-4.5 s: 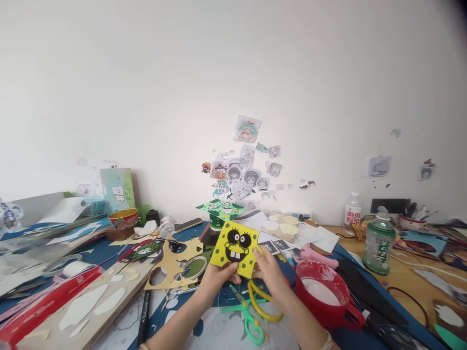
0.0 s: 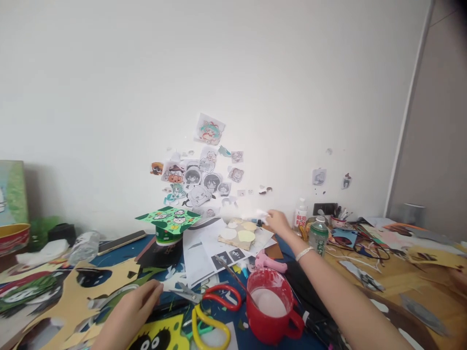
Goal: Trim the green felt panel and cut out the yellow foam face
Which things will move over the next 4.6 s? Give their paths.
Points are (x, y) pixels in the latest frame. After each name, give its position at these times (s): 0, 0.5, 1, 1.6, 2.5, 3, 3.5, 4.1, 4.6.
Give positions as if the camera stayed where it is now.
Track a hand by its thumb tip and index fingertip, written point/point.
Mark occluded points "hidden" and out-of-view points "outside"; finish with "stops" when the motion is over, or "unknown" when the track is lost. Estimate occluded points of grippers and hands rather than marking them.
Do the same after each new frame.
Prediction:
yellow foam SpongeBob face: (157, 339) (157, 339) (157, 339) (157, 339) outside outside (152, 347) (149, 295) (155, 309)
brown foam sheet with cut-outs: hidden hidden (273, 245) (269, 199) (273, 204) (187, 247) (164, 317) outside outside
small white sheet: (258, 214) (211, 257) stops
left hand: (167, 284)/(162, 298) (168, 287)/(165, 294) (166, 286)/(166, 293) (170, 298)/(164, 309) outside/(150, 336) outside/(150, 336) (147, 331)/(141, 320) (141, 274)/(141, 270) (151, 277)/(147, 275)

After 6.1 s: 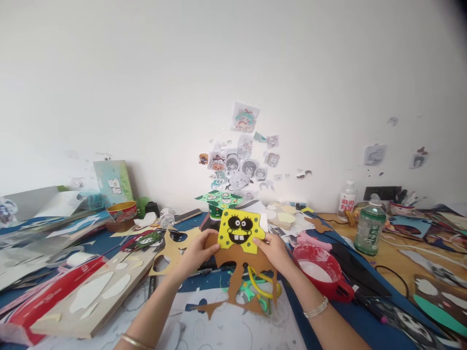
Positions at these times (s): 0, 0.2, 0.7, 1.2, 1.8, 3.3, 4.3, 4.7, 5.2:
yellow foam SpongeBob face: (241, 230) (241, 230) (244, 226) (244, 226) (242, 228) (241, 223) (241, 222) stops
brown foam sheet with cut-outs: (239, 266) (240, 266) (241, 262) (241, 264) (240, 264) (240, 257) (240, 255) (242, 251) (235, 247)
left hand: (222, 242)/(221, 237) (222, 242)/(221, 235) (222, 243)/(221, 240) (224, 243)/(223, 240) (219, 234)/(220, 238) (220, 238)/(220, 237) (219, 235)/(217, 241) (218, 233)/(218, 238) (213, 230)/(214, 230)
right hand: (255, 238)/(253, 241) (256, 238)/(255, 240) (260, 234)/(258, 236) (258, 234)/(256, 237) (256, 237)/(254, 237) (257, 240)/(256, 240) (259, 238)/(258, 239) (263, 235)/(262, 239) (259, 236)/(258, 237)

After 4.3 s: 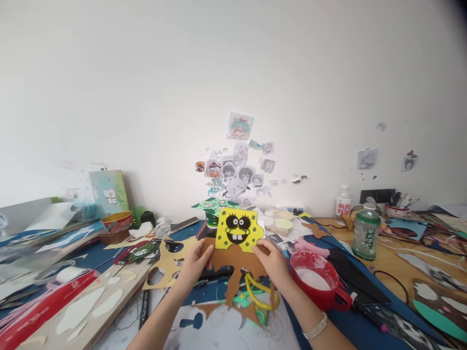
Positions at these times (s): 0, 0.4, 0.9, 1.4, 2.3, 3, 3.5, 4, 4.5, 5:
yellow foam SpongeBob face: (238, 229) (243, 227) (239, 227) (238, 231) (240, 230) (238, 235) (237, 234) (231, 239) stops
brown foam sheet with cut-outs: (236, 264) (238, 261) (231, 256) (234, 263) (236, 263) (236, 266) (234, 268) (233, 273) stops
left hand: (215, 244)/(213, 251) (214, 242)/(214, 247) (209, 239)/(211, 239) (219, 248)/(218, 245) (218, 247)/(218, 239) (226, 258)/(222, 243) (213, 244)/(219, 240) unknown
right hand: (256, 246)/(255, 247) (260, 243)/(259, 247) (256, 244)/(255, 245) (255, 246)/(256, 247) (256, 245)/(257, 246) (256, 247)/(257, 249) (253, 250)/(254, 253) (248, 256)/(250, 262) (245, 260)/(249, 266) (245, 261)/(247, 266)

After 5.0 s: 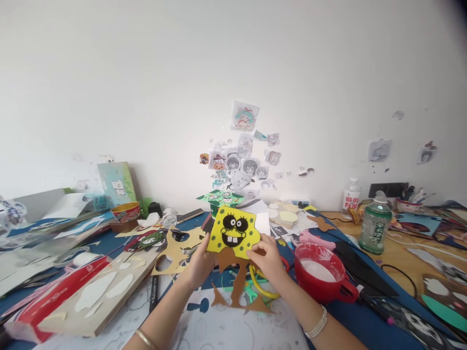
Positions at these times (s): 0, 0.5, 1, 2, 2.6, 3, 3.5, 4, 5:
yellow foam SpongeBob face: (233, 231) (234, 230) (241, 224) (239, 224) (239, 223) (238, 224) (239, 220) (235, 223) (240, 210)
brown foam sheet with cut-outs: (236, 264) (237, 264) (238, 259) (238, 259) (239, 258) (240, 258) (238, 256) (235, 259) (235, 248)
left hand: (230, 248)/(232, 240) (217, 233)/(231, 228) (216, 231)/(224, 224) (214, 235)/(220, 229) (215, 231)/(221, 226) (224, 236)/(225, 229) (223, 236)/(224, 229) (236, 246)/(233, 239) unknown
right hand: (249, 251)/(252, 256) (248, 250)/(251, 256) (253, 244)/(256, 250) (252, 243)/(256, 248) (253, 244)/(256, 246) (253, 244)/(255, 246) (251, 245)/(251, 245) (248, 248)/(249, 247) (249, 233)/(247, 236)

